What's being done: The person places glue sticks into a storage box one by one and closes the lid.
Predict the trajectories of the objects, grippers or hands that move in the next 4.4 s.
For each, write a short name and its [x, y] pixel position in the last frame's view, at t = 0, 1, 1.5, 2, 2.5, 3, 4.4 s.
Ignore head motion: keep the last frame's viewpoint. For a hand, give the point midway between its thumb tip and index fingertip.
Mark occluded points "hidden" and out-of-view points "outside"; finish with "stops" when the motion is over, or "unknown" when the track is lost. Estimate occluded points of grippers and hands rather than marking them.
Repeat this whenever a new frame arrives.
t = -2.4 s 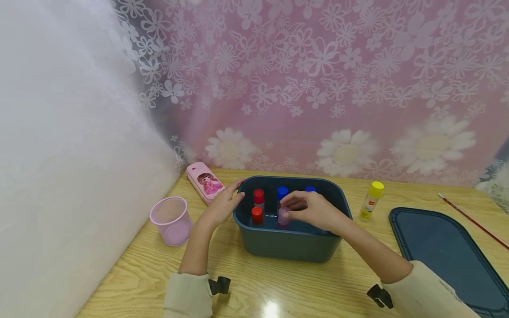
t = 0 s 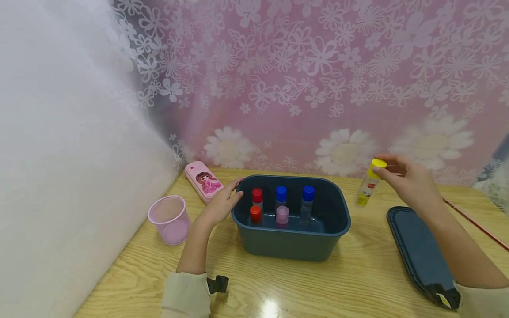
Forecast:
yellow glue stick: [370, 182] [325, 194] [315, 207] [313, 213] [311, 216] stops
right hand: [379, 163] [332, 172] [320, 189] [316, 200] [314, 207] [313, 211] [434, 207]

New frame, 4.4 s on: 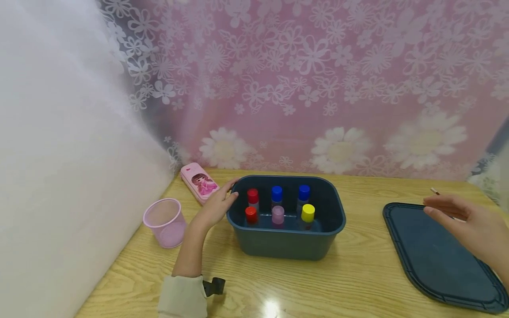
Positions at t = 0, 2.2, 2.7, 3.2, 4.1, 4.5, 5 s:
dark blue storage box lid: [444, 255] hidden hidden [444, 248] [436, 221] [425, 200] [395, 180]

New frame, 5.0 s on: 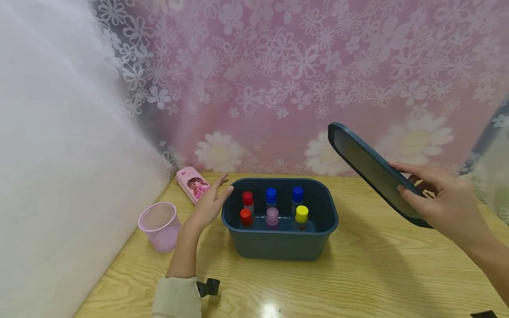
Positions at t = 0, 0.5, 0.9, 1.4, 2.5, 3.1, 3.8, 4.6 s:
dark blue storage box lid: [381, 176] [332, 168] [316, 171] [307, 173] [281, 173] [281, 179] [281, 193] [279, 203]
left hand: [237, 179] [248, 159] [261, 155] [259, 162] [231, 177] [233, 184] [242, 202] [239, 211]
right hand: [399, 177] [354, 186] [329, 192] [317, 196] [339, 177] [340, 178] [334, 191] [330, 204]

